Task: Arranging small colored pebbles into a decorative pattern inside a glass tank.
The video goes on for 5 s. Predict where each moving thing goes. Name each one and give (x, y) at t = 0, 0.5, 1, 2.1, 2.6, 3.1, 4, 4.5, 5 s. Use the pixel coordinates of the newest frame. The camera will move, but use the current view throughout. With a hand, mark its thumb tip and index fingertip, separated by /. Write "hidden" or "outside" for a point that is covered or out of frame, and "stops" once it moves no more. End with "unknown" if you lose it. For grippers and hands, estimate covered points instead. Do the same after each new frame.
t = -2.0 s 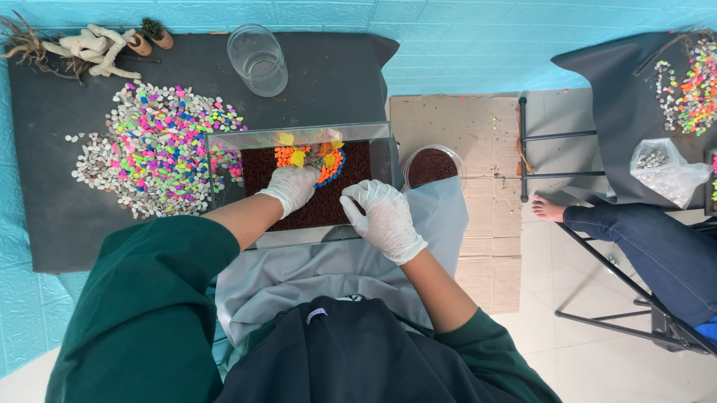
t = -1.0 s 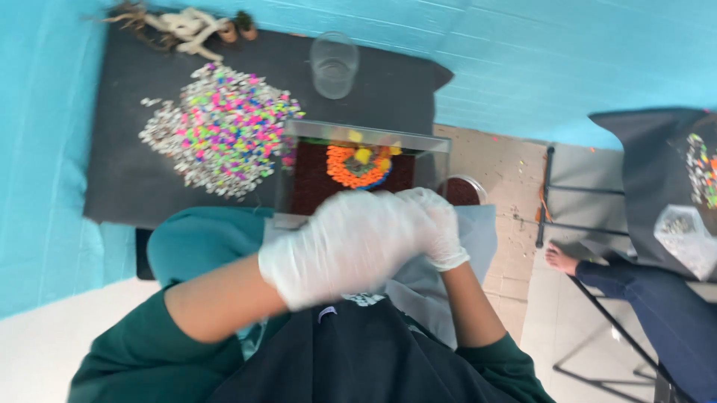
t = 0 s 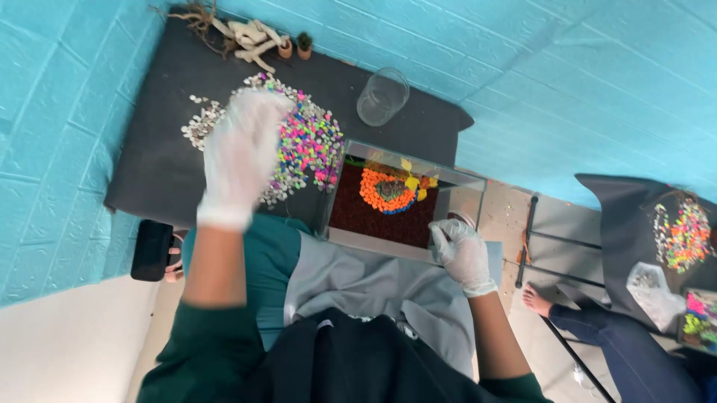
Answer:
left hand: (278, 132)/(292, 132) (242, 122)/(244, 117) (248, 122)/(245, 118) (375, 217)/(368, 216) (362, 217)/(360, 212) (362, 216)/(360, 212) (367, 223)/(362, 218) stops

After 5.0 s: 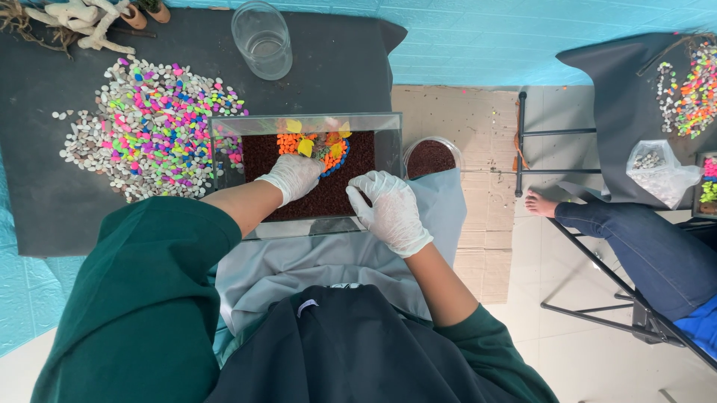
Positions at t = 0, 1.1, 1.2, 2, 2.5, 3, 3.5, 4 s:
left hand: (315, 178)/(308, 176) (311, 171)/(305, 171) (310, 169)/(307, 171) (313, 178)/(308, 171) (316, 179)/(309, 173) (323, 179)/(308, 175) (314, 187)/(303, 188) (207, 105)/(216, 109)
right hand: (347, 189)/(353, 188) (349, 187)/(354, 187) (348, 187)/(354, 187) (349, 188)/(354, 187) (349, 188)/(355, 186) (349, 188)/(354, 186) (349, 190)/(352, 186) (341, 181)/(338, 164)

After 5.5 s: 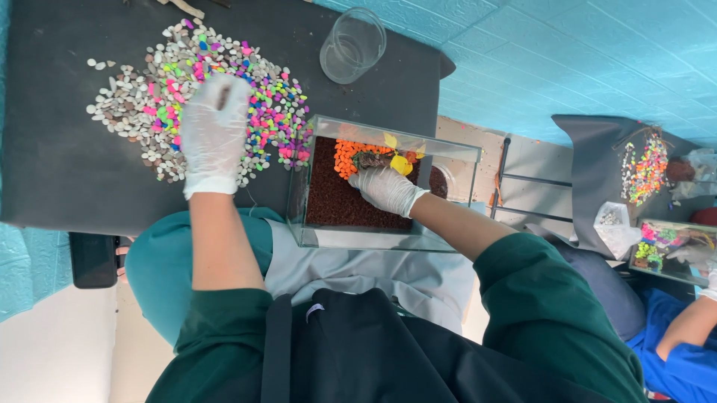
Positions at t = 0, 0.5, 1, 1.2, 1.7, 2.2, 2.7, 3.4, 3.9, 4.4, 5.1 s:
left hand: (245, 89)/(246, 91) (264, 133)/(275, 140) (215, 103)/(227, 100) (220, 105)/(229, 103) (137, 115)/(147, 110) (190, 125)/(197, 116) (183, 118)/(175, 108) (340, 193)/(342, 196) (335, 183)/(334, 187) (339, 185)/(338, 187) (362, 183)/(345, 185)
right hand: (367, 187)/(363, 184) (360, 199)/(359, 193) (360, 192)/(355, 185) (360, 190)/(356, 183) (369, 193)/(367, 188) (369, 194)/(368, 189) (408, 199)/(407, 192) (413, 203)/(417, 204) (417, 203)/(422, 205) stops

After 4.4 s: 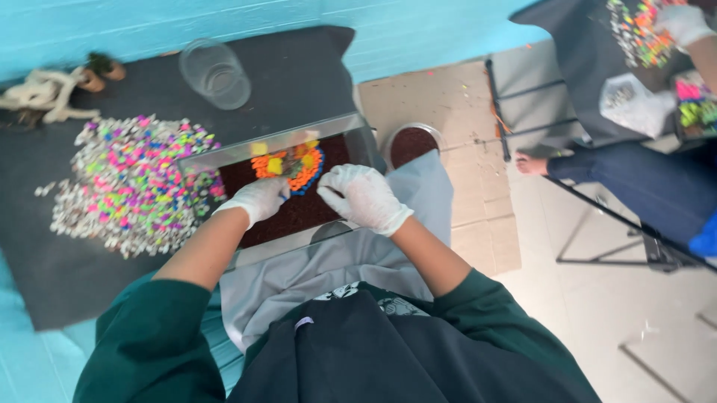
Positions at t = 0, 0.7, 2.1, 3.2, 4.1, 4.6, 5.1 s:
left hand: (282, 198)/(284, 200) (291, 190)/(286, 196) (278, 192)/(276, 193) (295, 200)/(282, 196) (267, 219)/(257, 235) stops
right hand: (319, 192)/(326, 189) (326, 189)/(336, 190) (318, 194)/(324, 194) (318, 195)/(325, 196) (315, 192)/(312, 184) (314, 193)/(316, 186) (312, 188)/(320, 185)

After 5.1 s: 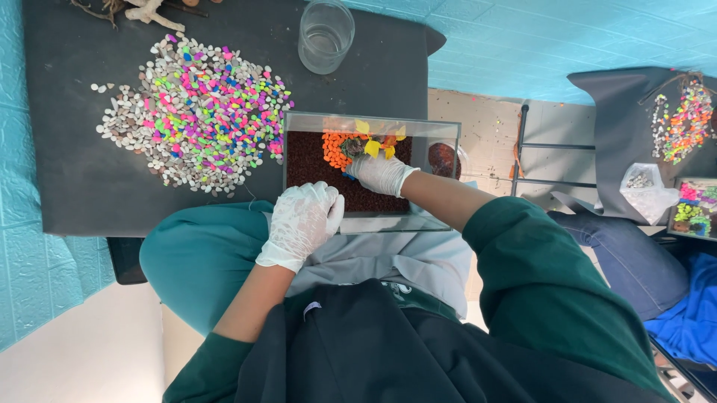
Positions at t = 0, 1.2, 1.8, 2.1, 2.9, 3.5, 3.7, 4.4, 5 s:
right hand: (358, 171)/(366, 170) (352, 175)/(356, 168) (354, 177)/(353, 164) (353, 174)/(353, 164) (351, 173)/(356, 162) (350, 175)/(354, 163) (354, 175)/(352, 167) stops

